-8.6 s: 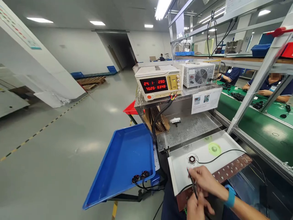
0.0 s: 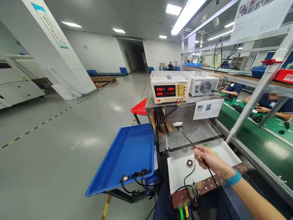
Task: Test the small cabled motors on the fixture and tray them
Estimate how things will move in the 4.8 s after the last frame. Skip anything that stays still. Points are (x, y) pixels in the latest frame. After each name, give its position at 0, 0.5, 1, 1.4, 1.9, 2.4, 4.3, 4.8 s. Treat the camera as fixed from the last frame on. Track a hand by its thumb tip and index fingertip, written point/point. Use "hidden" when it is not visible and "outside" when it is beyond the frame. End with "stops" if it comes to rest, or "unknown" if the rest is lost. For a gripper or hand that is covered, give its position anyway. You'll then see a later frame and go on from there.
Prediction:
right hand: (194, 149)/(192, 154) (196, 176)/(203, 188) (189, 203)/(199, 219) (192, 205)/(187, 201) (190, 210)/(189, 213) (190, 216)/(187, 218) unknown

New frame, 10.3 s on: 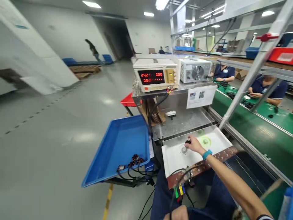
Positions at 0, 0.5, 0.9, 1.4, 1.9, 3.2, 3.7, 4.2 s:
small cabled motor with controller box: (188, 143) (182, 149) stops
right hand: (187, 144)/(188, 140) (183, 151)/(184, 146) (182, 149)/(186, 150) (212, 152)/(214, 167) (231, 174)/(230, 178) (181, 191)/(185, 210) (177, 199)/(185, 215) (178, 193)/(180, 206)

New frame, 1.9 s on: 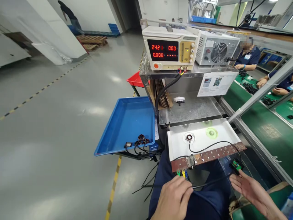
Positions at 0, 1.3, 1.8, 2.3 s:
left hand: (192, 188)/(193, 193) (183, 175)/(184, 180) (177, 178)/(177, 182) (175, 180)/(179, 173)
right hand: (237, 170)/(234, 174) (187, 180)/(188, 196) (180, 184)/(188, 201) (181, 178)/(183, 190)

